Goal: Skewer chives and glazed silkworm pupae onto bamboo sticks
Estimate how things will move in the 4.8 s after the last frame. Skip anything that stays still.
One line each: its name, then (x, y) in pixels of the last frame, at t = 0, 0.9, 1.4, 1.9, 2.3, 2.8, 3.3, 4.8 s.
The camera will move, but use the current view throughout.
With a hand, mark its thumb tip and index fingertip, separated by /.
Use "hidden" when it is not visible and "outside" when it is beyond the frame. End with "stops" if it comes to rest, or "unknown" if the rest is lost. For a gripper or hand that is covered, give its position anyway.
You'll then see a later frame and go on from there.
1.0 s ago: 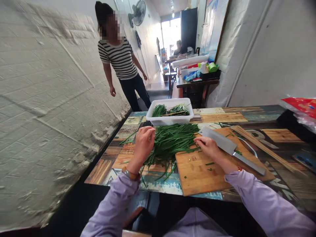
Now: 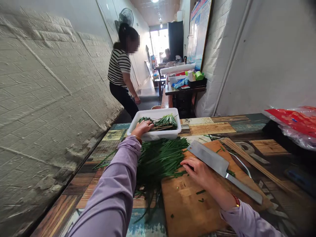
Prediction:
pile of loose chives: (158, 159) (158, 159) (158, 159) (158, 159) (158, 159) (153, 152) (153, 159) (153, 159)
left hand: (153, 125)/(154, 124) (157, 236)/(166, 219) unknown
right hand: (185, 165)/(180, 166) (193, 158)/(189, 158) (195, 160)/(193, 161) (194, 160)/(192, 160) (193, 162)/(190, 163) (193, 162)/(190, 162) (193, 163)/(190, 165) (192, 168)/(190, 169)

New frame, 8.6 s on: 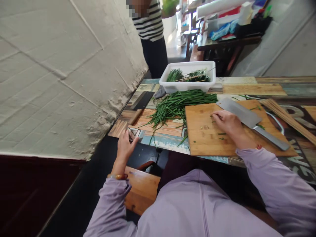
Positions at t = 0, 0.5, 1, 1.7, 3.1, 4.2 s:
pile of loose chives: (179, 105) (180, 103) (182, 100) (178, 98) (177, 101) (177, 101)
left hand: (139, 135)/(131, 128) (165, 122)/(157, 115) (153, 113)/(155, 111) (192, 98)/(195, 94) (198, 107)/(203, 101) (194, 110)/(200, 104)
right hand: (215, 116)/(213, 116) (214, 114)/(211, 115) (214, 113)/(210, 115) (213, 116)/(210, 117) (215, 113)/(211, 114) (219, 111)/(215, 113)

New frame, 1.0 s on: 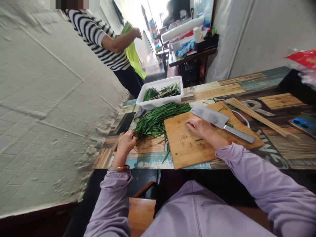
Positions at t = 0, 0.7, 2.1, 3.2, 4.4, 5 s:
left hand: (134, 137)/(137, 133) (167, 114)/(169, 109) (174, 121)/(176, 114) (172, 125)/(175, 118) (173, 123)/(177, 120) (172, 124)/(174, 114)
right hand: (188, 124)/(186, 125) (188, 127)/(186, 128) (189, 123)/(187, 124) (191, 121)/(190, 123) (193, 117)/(190, 116) (181, 119)/(181, 121)

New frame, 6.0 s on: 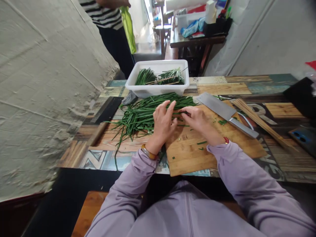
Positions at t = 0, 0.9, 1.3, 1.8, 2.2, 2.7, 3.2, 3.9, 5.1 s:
small bunch of chives: (177, 115) (171, 111) (171, 111) (172, 112) (170, 112) (169, 112) (173, 112) (174, 111) (178, 115)
left hand: (173, 119)/(174, 102) (174, 111)/(174, 116) (173, 111)/(173, 115) (176, 113)/(174, 114) (177, 113)/(176, 113) (177, 113)/(177, 112) (175, 112)/(176, 111) (174, 112)/(174, 109) (179, 117)/(180, 118)

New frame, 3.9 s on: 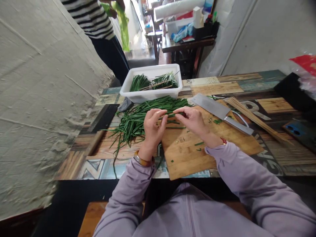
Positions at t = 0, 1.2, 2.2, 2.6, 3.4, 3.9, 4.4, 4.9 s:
left hand: (169, 116)/(170, 113) (175, 121)/(176, 122) (175, 118)/(176, 124) (174, 118)/(175, 124) (175, 120)/(175, 125) (174, 121)/(175, 126) (172, 121)/(174, 123) (166, 118)/(169, 117)

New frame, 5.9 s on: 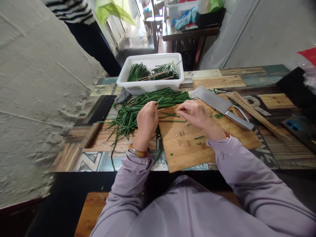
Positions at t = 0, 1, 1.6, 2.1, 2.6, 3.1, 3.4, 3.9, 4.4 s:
small bunch of chives: (159, 107) (165, 110) (173, 111) (159, 106) (170, 109) (170, 110) (164, 108) (169, 110) (159, 105)
left hand: (157, 106)/(159, 107) (164, 110)/(166, 111) (171, 114)/(170, 117) (155, 105)/(159, 107) (165, 112)/(167, 113) (167, 113)/(168, 116) (161, 110)/(161, 114) (164, 112)/(165, 115) (156, 108)/(157, 112)
right hand: (177, 112)/(177, 114) (181, 121)/(183, 123) (176, 111)/(177, 113) (178, 116)/(179, 118) (175, 112)/(175, 116) (173, 113)/(174, 117) (173, 113)/(172, 115) (173, 114)/(173, 117) (168, 102)/(166, 105)

